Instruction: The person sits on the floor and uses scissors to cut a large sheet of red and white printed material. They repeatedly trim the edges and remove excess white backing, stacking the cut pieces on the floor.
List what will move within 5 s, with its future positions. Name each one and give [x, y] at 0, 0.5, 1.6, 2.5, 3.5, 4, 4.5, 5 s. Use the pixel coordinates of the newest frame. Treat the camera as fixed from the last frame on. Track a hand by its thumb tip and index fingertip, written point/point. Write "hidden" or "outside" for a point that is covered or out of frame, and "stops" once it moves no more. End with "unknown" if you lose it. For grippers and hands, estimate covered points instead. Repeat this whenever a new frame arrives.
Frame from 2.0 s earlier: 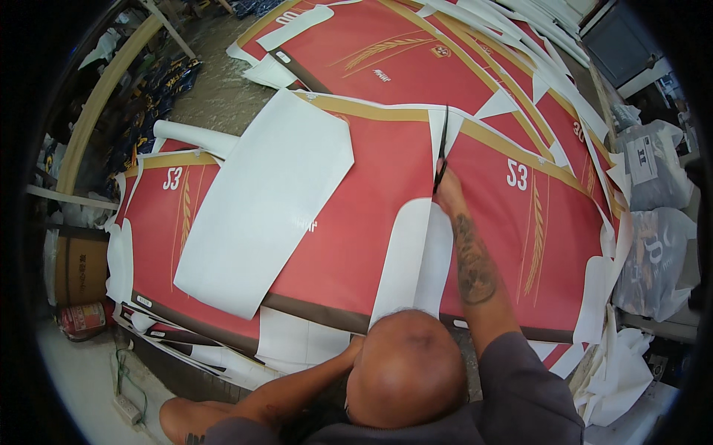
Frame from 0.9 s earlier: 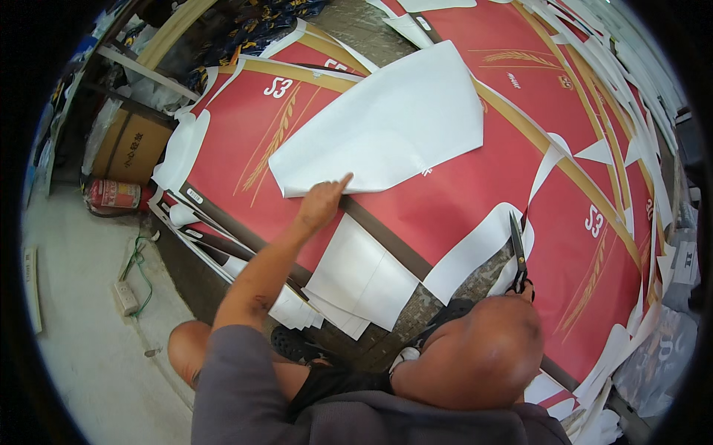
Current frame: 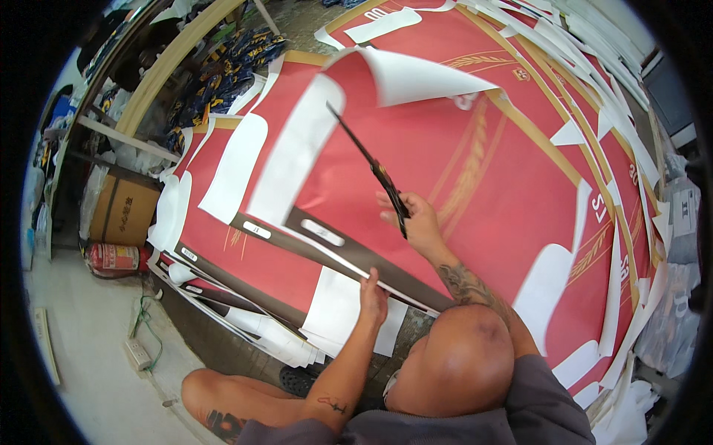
black scissors: [380, 175] [502, 275] [571, 202] [488, 218] [494, 339] [528, 283] [473, 306] [483, 261]
red jersey panel with number 23: [457, 189] [370, 179] [345, 188] [304, 214] [381, 252] stops
red jersey panel with crest and logo: [278, 128] [249, 225] hidden hidden hidden hidden hidden hidden
red jersey panel with number 27: [590, 250] [590, 250] [590, 250] [590, 250] [573, 326] [585, 245] [587, 214] [591, 226]
red jersey panel with crest and logo: [468, 56] [468, 56] [468, 56] [468, 56] [480, 152] [407, 149] [392, 150] [382, 154]
left hand: [378, 271]/[373, 261] [297, 232]/[292, 233] [281, 251]/[284, 252] [213, 266]/[217, 269] [432, 150]/[412, 145] [296, 189]/[296, 188] [451, 241]/[455, 246] [465, 265]/[461, 272]
right hand: [386, 212]/[392, 203] [491, 305]/[499, 308] [554, 227]/[560, 226] [503, 250]/[508, 243] [489, 384]/[495, 378] [529, 312]/[535, 307] [476, 355]/[462, 359] [484, 283]/[466, 287]

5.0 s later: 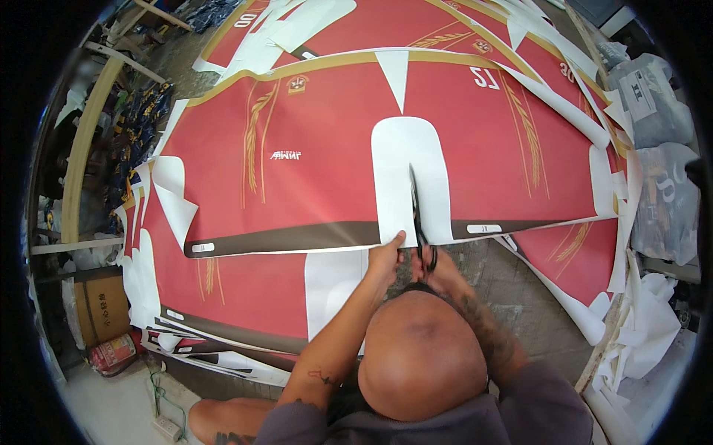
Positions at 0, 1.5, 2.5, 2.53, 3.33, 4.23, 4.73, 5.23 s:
black scissors: [419, 222] [280, 155] hidden hidden hidden hidden hidden hidden
red jersey panel with number 27: [507, 150] [331, 155] [261, 187] [259, 189] [206, 280] [210, 284] [208, 279] [207, 276]
red jersey panel with crest and logo: [273, 161] [212, 242] hidden hidden hidden hidden hidden hidden
left hand: [403, 233]/[403, 240] [353, 232]/[335, 229] [243, 249]/[239, 246] [238, 241]/[232, 237] [186, 320]/[187, 319] [225, 336]/[226, 334] [245, 339]/[245, 337] [251, 339]/[256, 338]
right hand: [427, 245]/[413, 253] [308, 207]/[307, 193] [452, 304]/[460, 297] [453, 303]/[461, 295] [388, 155]/[386, 136] [340, 194]/[359, 167] [367, 179]/[380, 158] [338, 193]/[339, 197]

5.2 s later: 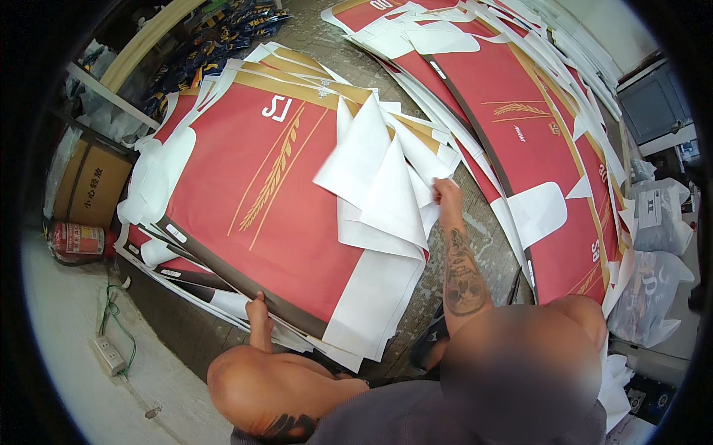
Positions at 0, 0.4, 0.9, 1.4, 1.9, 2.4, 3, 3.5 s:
red jersey panel with number 27: [273, 195] [280, 200] [273, 202] [294, 204] [281, 186] [295, 180] [264, 186] [261, 195]
left hand: [260, 290]/[262, 292] [237, 292]/[234, 296] [231, 294]/[231, 295] [284, 273]/[277, 267] [287, 255]/[282, 250] [262, 242]/[263, 242] [223, 235]/[226, 234] [221, 258]/[220, 258]
right hand: [436, 183]/[430, 187] [443, 188]/[437, 193] [432, 181]/[455, 170] [407, 168]/[421, 155] [301, 286]/[292, 250] [328, 285]/[307, 265] [315, 286]/[294, 266] [308, 297]/[290, 278]

